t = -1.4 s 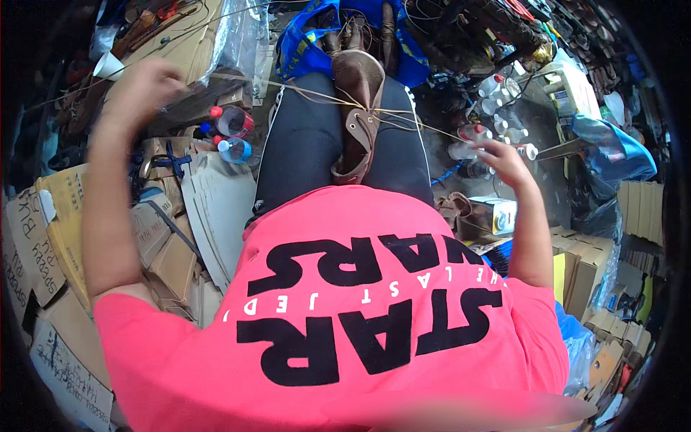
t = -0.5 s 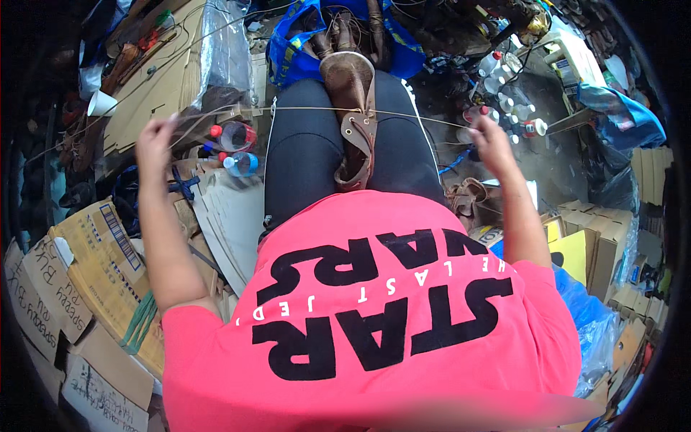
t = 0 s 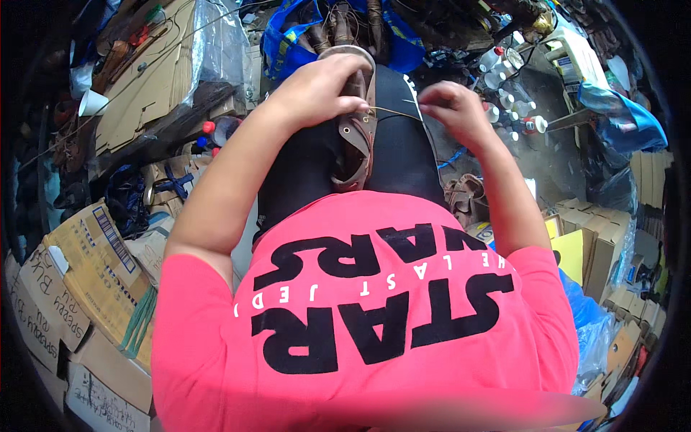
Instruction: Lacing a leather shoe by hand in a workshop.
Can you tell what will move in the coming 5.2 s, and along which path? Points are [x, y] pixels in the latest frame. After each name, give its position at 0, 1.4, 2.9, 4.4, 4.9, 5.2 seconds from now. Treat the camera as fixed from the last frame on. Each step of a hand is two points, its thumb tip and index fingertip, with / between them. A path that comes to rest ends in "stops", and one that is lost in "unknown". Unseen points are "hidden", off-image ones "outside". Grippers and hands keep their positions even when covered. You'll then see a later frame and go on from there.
tan lacing cord: [380, 109] [373, 112] [365, 110] [380, 107] stops
left hand: [359, 98]/[361, 69] [364, 110]/[372, 106] [242, 60]/[249, 89] [367, 87]/[366, 69] [370, 88]/[374, 83] [366, 95]/[377, 82]
right hand: [428, 107]/[425, 99] [387, 116]/[380, 113] [456, 63]/[441, 71] [402, 117]/[393, 106] [402, 109]/[391, 102] [402, 107]/[392, 102]

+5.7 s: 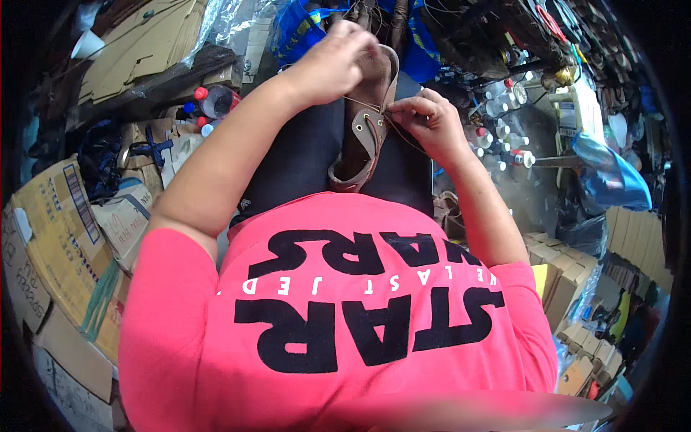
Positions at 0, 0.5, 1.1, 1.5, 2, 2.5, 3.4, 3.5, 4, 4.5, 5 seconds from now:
tan lacing cord: [383, 111] [379, 110] [377, 109] [377, 109] [376, 109] [375, 107] [374, 107] [373, 107] [374, 108] [382, 108] [370, 104]
left hand: [363, 76]/[376, 64] [330, 101]/[338, 96] [350, 106]/[360, 100] [353, 104]/[364, 100] [342, 115]/[359, 110] [350, 101]/[358, 87] [350, 108]/[357, 99] [352, 106]/[357, 99] [350, 104]/[347, 99] [357, 103]/[359, 103] [344, 102]/[350, 101]
right hand: [395, 118]/[392, 108] [404, 123]/[389, 109] [406, 114]/[390, 106] [403, 114]/[388, 106] [411, 123]/[388, 107] [393, 118]/[387, 100] [396, 121]/[384, 103] [393, 119]/[383, 101] [393, 112]/[398, 109] [431, 105]/[436, 102] [390, 114]/[390, 109]

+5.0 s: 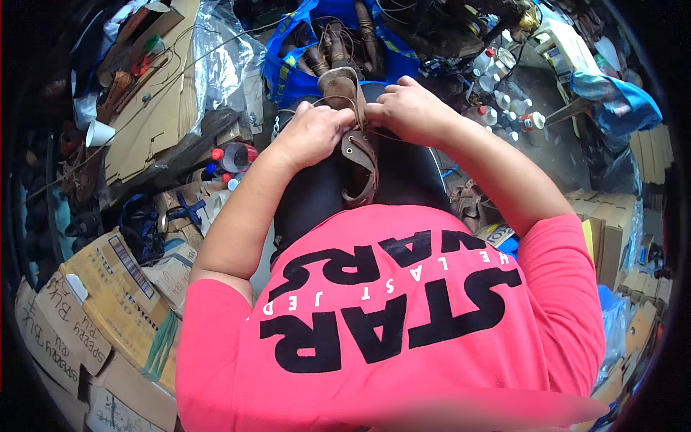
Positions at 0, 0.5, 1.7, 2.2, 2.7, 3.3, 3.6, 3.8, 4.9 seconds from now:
left hand: [340, 128]/[345, 126] [186, 136]/[194, 131] [262, 155]/[255, 120] [183, 165]/[185, 170] [366, 111]/[357, 78] [362, 121]/[365, 117] [359, 126]/[365, 119] [360, 127]/[368, 119] [252, 106]/[268, 105]
right hand: [384, 125]/[382, 121] [475, 62]/[469, 67] [459, 142]/[458, 121] [467, 124]/[471, 122] [395, 112]/[391, 108] [382, 127]/[377, 121] [386, 130]/[377, 126] [388, 129]/[379, 129] [422, 60]/[407, 72]

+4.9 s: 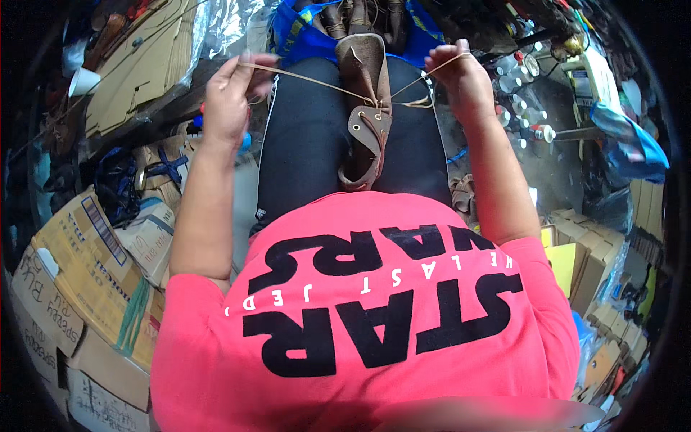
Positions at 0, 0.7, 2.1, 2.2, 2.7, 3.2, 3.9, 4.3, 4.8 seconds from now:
brown leather shoe: [366, 110] [366, 110] [381, 100] [380, 99] [385, 93] [368, 110] [370, 110] [370, 116] [375, 93]
tan lacing cord: [381, 103] [384, 103] [393, 126] [393, 126] [393, 126] [402, 105] [394, 123] [392, 123] [399, 110]
left hand: [252, 60]/[272, 61] [245, 77]/[254, 97] [357, 143]/[360, 129] [355, 148]/[355, 130] [390, 139]/[382, 129] [365, 94]/[365, 74] [395, 98]/[388, 80] [389, 109]/[376, 73] [395, 152]/[379, 135]
right hand: [455, 46]/[434, 55] [480, 81]/[472, 100] [395, 85]/[406, 88] [391, 90]/[396, 88] [395, 79]/[409, 77] [487, 106]/[492, 98] [405, 134]/[416, 134] [409, 114]/[427, 129] [395, 98]/[408, 88]

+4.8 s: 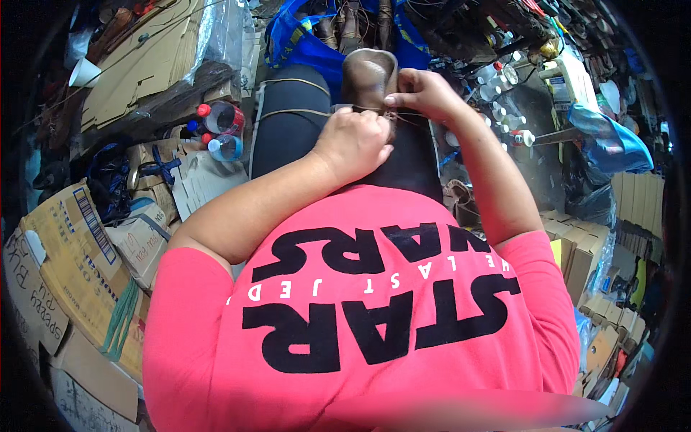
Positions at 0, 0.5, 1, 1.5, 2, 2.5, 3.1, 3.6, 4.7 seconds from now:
brown leather shoe: [369, 97] [365, 111] [366, 112] [365, 113] [367, 114] [365, 110] [363, 109] [366, 110] [367, 113]
tan lacing cord: [391, 113] [388, 117] [389, 120] [385, 120] [387, 116] [382, 115] [374, 111] [379, 116] [379, 115]
left hand: [388, 151]/[373, 135] [389, 100]/[387, 70] [384, 97]/[386, 82] [378, 99]/[387, 92] [372, 108]/[390, 92] [340, 89]/[347, 66] [218, 51]/[217, 52] [341, 104]/[351, 99] [356, 107]/[367, 103]
right hand: [387, 103]/[398, 94] [397, 121]/[394, 116] [423, 125]/[413, 116] [409, 119]/[401, 110] [406, 118]/[395, 109] [399, 120]/[392, 110] [403, 130]/[389, 115] [412, 126]/[391, 112] [407, 124]/[387, 112]

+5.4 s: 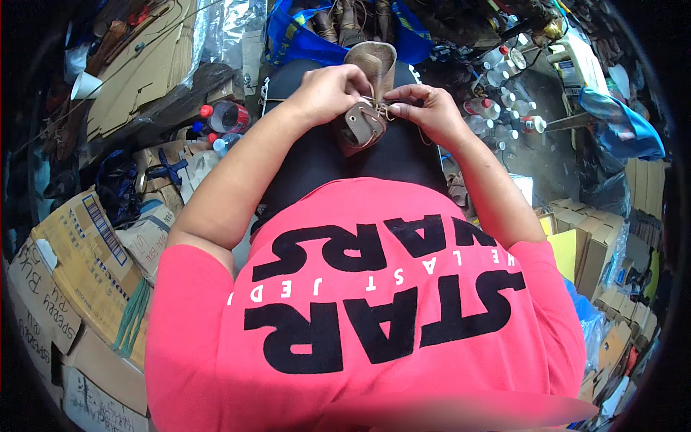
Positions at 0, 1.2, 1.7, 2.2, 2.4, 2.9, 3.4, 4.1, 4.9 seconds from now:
left hand: [354, 100]/[355, 84] [343, 97]/[338, 92] [358, 93]/[362, 90] [354, 96]/[358, 93] [292, 87]/[300, 86] [250, 25]/[287, 34] [53, 127]/[48, 123] [184, 100]/[186, 115] [377, 97]/[377, 85]
right hand: [393, 110]/[389, 98] [403, 109]/[409, 107] [441, 107]/[443, 105] [394, 102]/[397, 100] [442, 103]/[438, 100] [495, 26]/[475, 23] [591, 185]/[599, 176] [483, 119]/[487, 118] [405, 100]/[400, 94]

